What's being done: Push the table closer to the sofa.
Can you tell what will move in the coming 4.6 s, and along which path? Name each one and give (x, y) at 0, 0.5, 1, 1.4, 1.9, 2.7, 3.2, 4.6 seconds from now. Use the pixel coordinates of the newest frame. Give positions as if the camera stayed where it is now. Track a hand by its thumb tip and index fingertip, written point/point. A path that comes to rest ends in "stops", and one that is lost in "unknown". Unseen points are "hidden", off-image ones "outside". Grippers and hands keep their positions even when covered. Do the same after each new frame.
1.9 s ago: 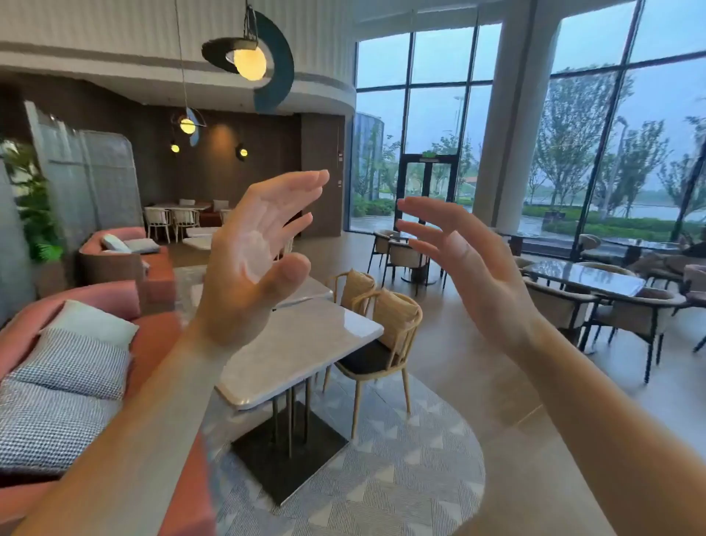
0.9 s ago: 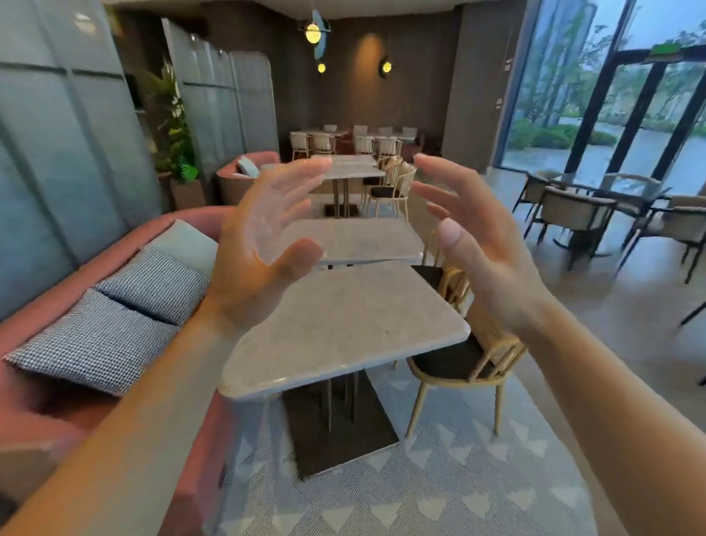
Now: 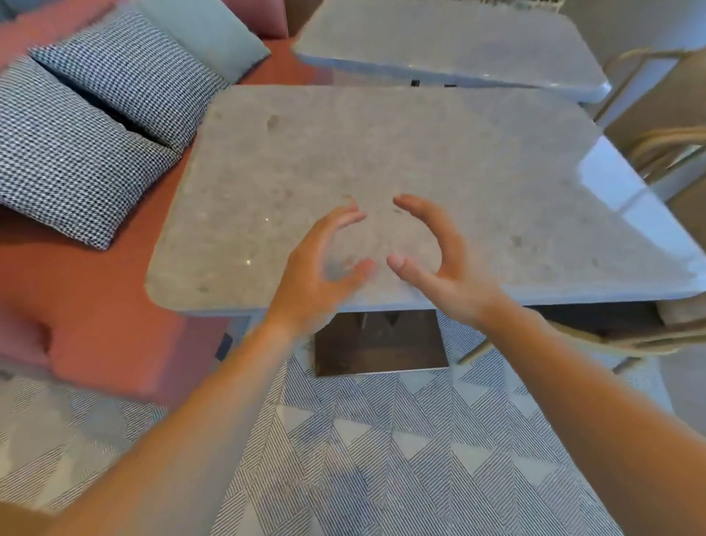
grey marble pedestal table: (408, 182) (398, 189) (404, 187) (403, 183) (398, 181) (391, 171) (386, 166) (376, 158)
left hand: (380, 252)/(365, 218) (399, 314)/(377, 245) (402, 305)/(376, 230) (393, 296)/(370, 221) (384, 291)/(365, 215) (358, 266)/(348, 197) (349, 256)/(342, 190) (334, 242)/(333, 180)
right hand: (385, 255)/(391, 205) (400, 307)/(402, 241) (406, 302)/(413, 239) (397, 293)/(404, 232) (389, 286)/(400, 223) (363, 263)/(382, 204) (353, 255)/(376, 197) (337, 240)/(365, 187)

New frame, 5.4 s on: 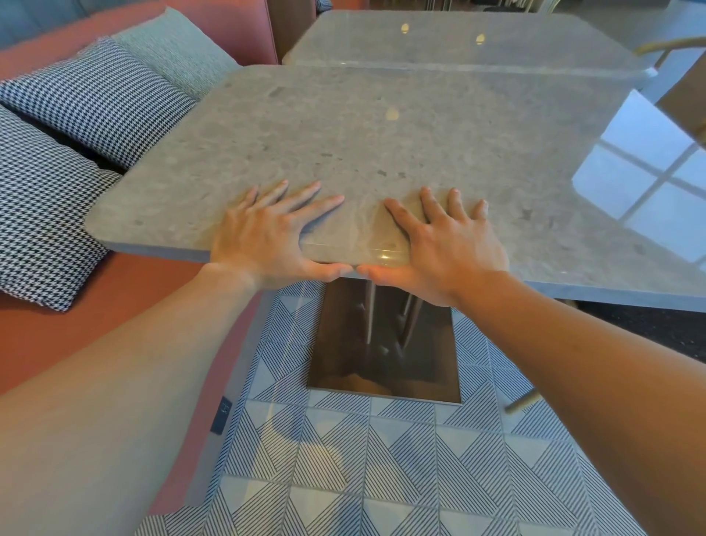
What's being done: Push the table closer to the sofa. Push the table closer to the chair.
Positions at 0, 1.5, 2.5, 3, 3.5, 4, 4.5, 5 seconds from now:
grey marble pedestal table: (397, 158) (416, 159) stops
left hand: (353, 269)/(345, 187) (644, 306)/(632, 217) outside unknown
right hand: (356, 266)/(388, 193) (655, 296)/(632, 220) outside unknown

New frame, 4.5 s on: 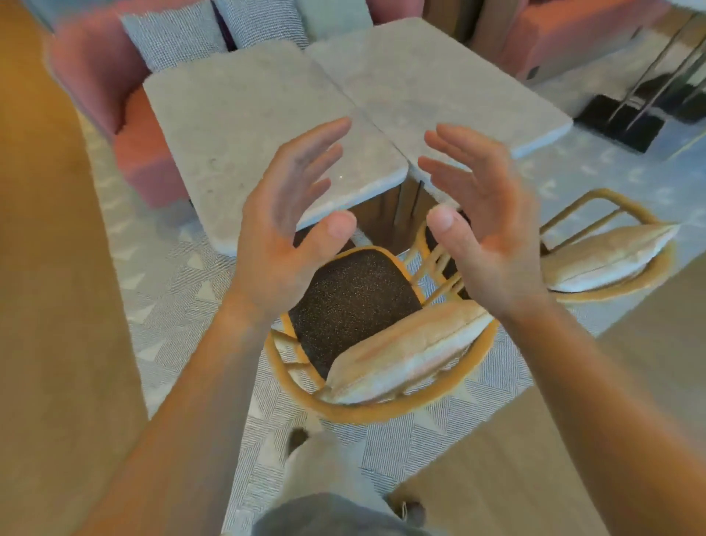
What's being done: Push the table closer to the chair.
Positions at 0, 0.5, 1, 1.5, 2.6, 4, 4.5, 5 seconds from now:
grey marble pedestal table: (259, 133) (259, 133) (259, 133) (259, 133) (287, 159) (295, 165) (302, 170) (312, 176)
left hand: (359, 199)/(347, 132) (407, 116)/(363, 96) (404, 114)/(364, 123) (301, 208)/(310, 213) (290, 207)/(291, 206) (299, 215)/(294, 219) (301, 220)/(297, 223) (306, 224)/(302, 228)
right hand: (429, 193)/(435, 138) (454, 117)/(434, 87) (429, 107)/(411, 99) (367, 174)/(364, 174) (361, 178)/(355, 180) (365, 187)/(365, 191) (369, 192)/(368, 195) (372, 195)/(371, 199)

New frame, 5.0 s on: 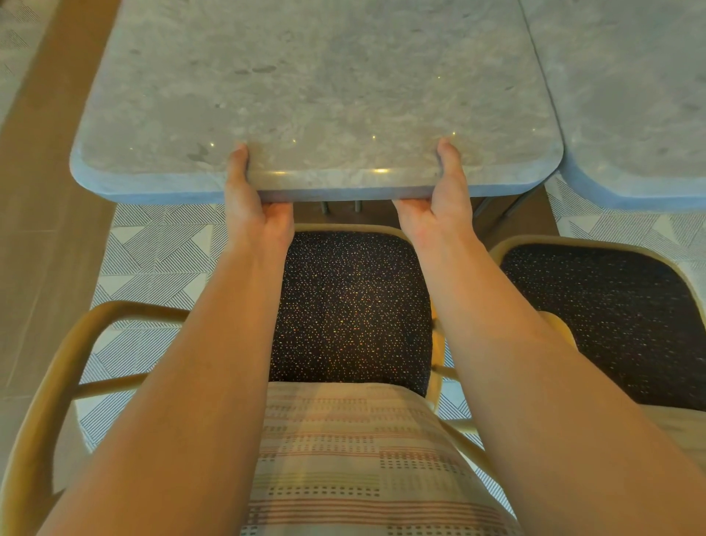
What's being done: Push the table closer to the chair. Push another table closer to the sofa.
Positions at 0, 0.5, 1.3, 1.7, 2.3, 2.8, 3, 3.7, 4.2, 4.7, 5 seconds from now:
left hand: (258, 143)/(260, 149) (257, 149)/(257, 157) outside unknown
right hand: (425, 139)/(423, 147) (428, 146)/(425, 151) (692, 19)/(607, 37) unknown

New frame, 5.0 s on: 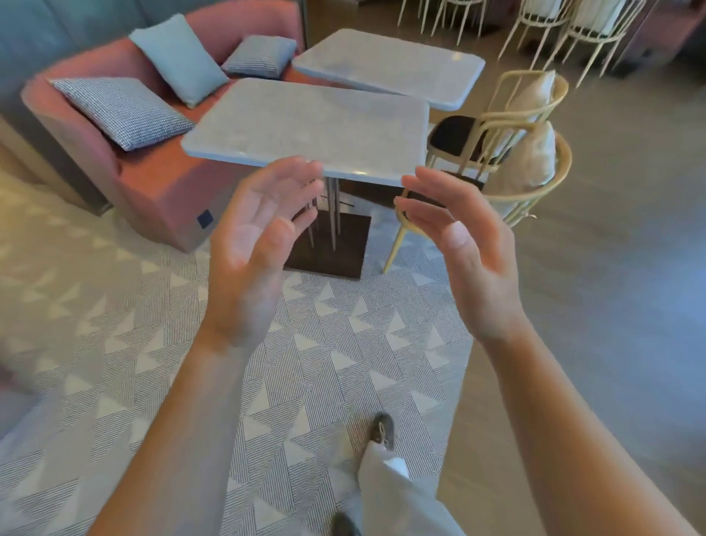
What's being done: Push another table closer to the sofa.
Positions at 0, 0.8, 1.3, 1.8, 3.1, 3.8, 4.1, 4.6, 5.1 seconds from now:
grey marble pedestal table: (314, 127) (314, 127) (314, 127) (302, 133) (301, 119) stops
left hand: (288, 204)/(300, 157) (258, 93)/(258, 92) (267, 148)/(265, 130) (279, 165)/(281, 143) (267, 150)/(279, 131) (266, 148)/(278, 128) stops
right hand: (448, 204)/(422, 169) (302, 98)/(302, 102) (276, 139)/(288, 135) (282, 164)/(297, 148) (274, 154)/(292, 137) (270, 151)/(289, 133) stops

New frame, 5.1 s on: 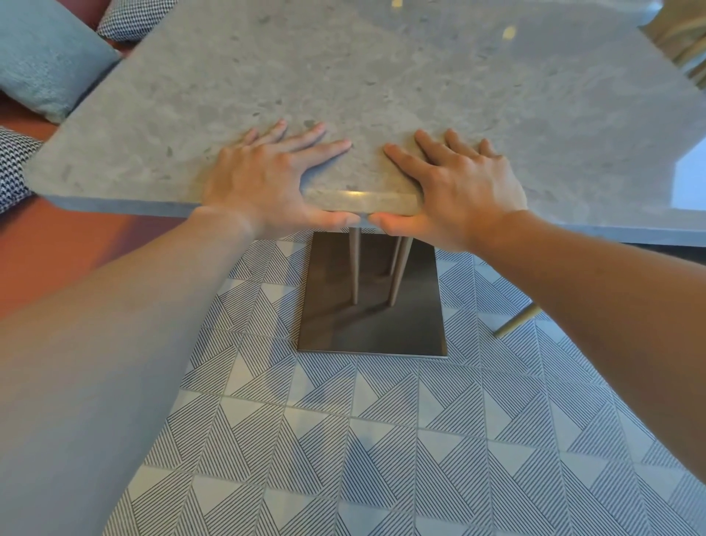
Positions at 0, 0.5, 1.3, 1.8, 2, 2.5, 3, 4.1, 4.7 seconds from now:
grey marble pedestal table: (381, 85) (379, 82) (357, 74) (344, 70) (340, 68) (344, 65) (388, 66) (428, 87) (476, 44)
left hand: (361, 215)/(351, 132) (357, 208)/(349, 128) (327, 193)/(329, 117) (312, 178)/(317, 108) (308, 174)/(313, 103) (309, 182)/(314, 110) (525, 208)/(530, 140) (520, 209)/(534, 134) (507, 208)/(528, 132)
right hand: (368, 215)/(387, 138) (364, 212)/(383, 136) (335, 197)/(363, 128) (318, 185)/(349, 120) (313, 180)/(346, 116) (316, 183)/(349, 121) (504, 209)/(531, 150) (509, 210)/(532, 142) (529, 200)/(536, 136)

